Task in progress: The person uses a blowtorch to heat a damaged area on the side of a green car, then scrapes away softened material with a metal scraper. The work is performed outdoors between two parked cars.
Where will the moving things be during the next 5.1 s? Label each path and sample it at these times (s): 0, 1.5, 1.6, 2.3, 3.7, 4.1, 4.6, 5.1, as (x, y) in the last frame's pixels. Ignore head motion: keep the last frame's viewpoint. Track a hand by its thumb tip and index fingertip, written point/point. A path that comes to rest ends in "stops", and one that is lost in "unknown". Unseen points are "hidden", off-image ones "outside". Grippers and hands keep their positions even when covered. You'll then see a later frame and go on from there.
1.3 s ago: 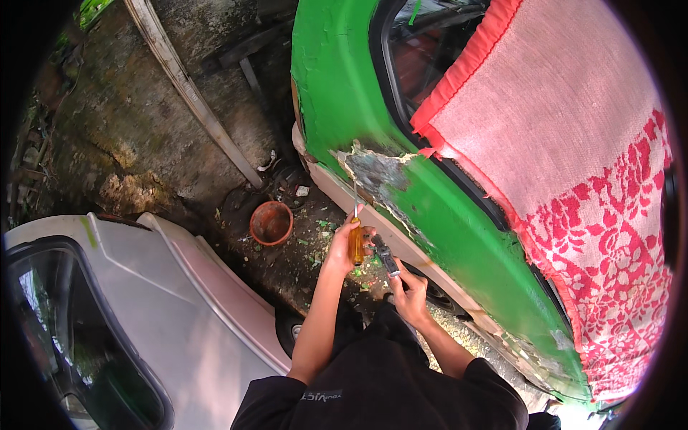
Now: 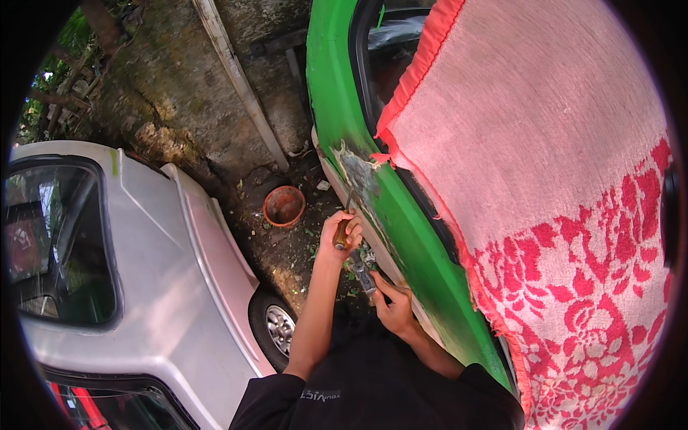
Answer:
yellow-handled screwdriver: (344, 221) (346, 216) (345, 215) (320, 228) (348, 237) (366, 236) (361, 224) (363, 231)
metal hammer with black grip: (365, 279) (368, 267) (368, 265) (340, 250) (298, 268) (334, 261) (354, 261) (355, 263)
left hand: (350, 213)/(350, 214) (358, 210)/(352, 207) (355, 207)/(349, 205) (333, 236)/(338, 239) (276, 241)/(290, 250) (337, 233)/(321, 224) (358, 226)/(369, 234) (357, 232)/(367, 244)
right hand: (371, 290)/(372, 272) (375, 276)/(377, 259) (377, 277)/(377, 259) (343, 252)/(343, 241) (348, 245)/(349, 239) (365, 245)/(368, 231) (363, 232)/(364, 221) (365, 244)/(367, 232)

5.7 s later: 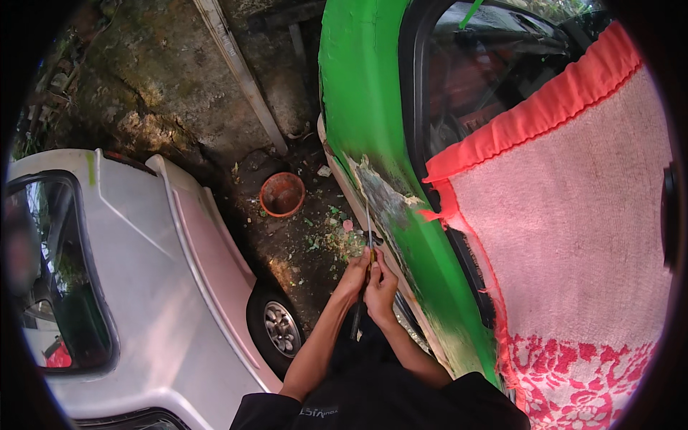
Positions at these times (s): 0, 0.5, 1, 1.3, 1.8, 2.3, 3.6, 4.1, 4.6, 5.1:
yellow-handled screwdriver: (372, 249) (368, 244) (371, 239) (374, 246) (375, 252) (371, 249) (374, 245) (374, 249) (362, 217) (376, 252)
metal hammer with black grip: (363, 285) (355, 280) (360, 276) (358, 281) (360, 283) (358, 279) (358, 275) (358, 280) (349, 250) (359, 278)
left hand: (366, 244)/(376, 262) (364, 240)/(374, 254) (363, 235)/(376, 249) (367, 239)/(377, 255) (371, 254)/(372, 253) (370, 245)/(371, 248) (372, 251)/(378, 262) (369, 248)/(375, 259) (361, 224)/(367, 236) (372, 252)/(377, 264)
right hand: (374, 259)/(375, 244) (372, 258)/(373, 243) (376, 255)/(376, 241) (377, 257)/(379, 242) (378, 265)/(378, 252) (377, 258)/(378, 242) (379, 259)/(380, 244) (376, 260)/(378, 246) (369, 236)/(370, 221) (379, 264)/(381, 249)

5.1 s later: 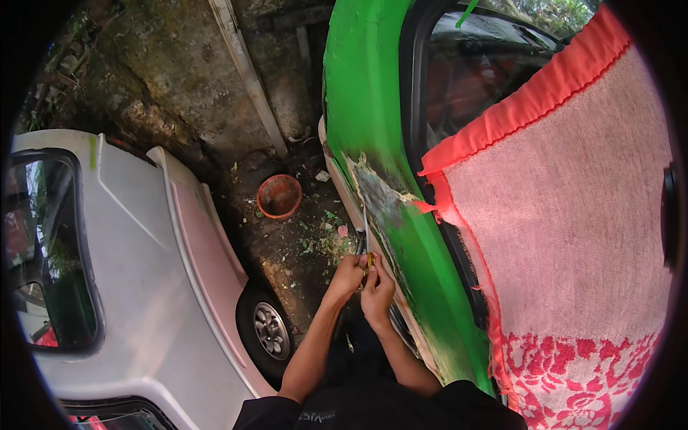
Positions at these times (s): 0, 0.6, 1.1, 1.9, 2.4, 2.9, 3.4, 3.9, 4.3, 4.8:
yellow-handled screwdriver: (370, 254) (363, 239) (369, 253) (368, 246) (368, 247) (361, 237) (363, 250) (364, 242) (361, 240) (367, 250)
metal hammer with black grip: (351, 279) (343, 270) (342, 271) (340, 267) (341, 268) (334, 261) (335, 270) (337, 270) (333, 266) (338, 275)
left hand: (365, 254)/(370, 266) (361, 242)/(363, 256) (366, 251)/(365, 266) (366, 247)/(368, 256) (363, 246)/(367, 254) (358, 241)/(360, 248) (360, 250)/(363, 258) (360, 244)/(364, 253) (358, 241)/(361, 250) (364, 249)/(367, 260)
right hand: (372, 266)/(374, 251) (367, 254)/(370, 238) (370, 263)/(367, 257) (368, 258)/(371, 252) (367, 258)/(369, 250) (362, 250)/(364, 244) (362, 263)/(365, 256) (364, 256)/(367, 250) (362, 254)/(364, 247) (367, 263)/(369, 254)

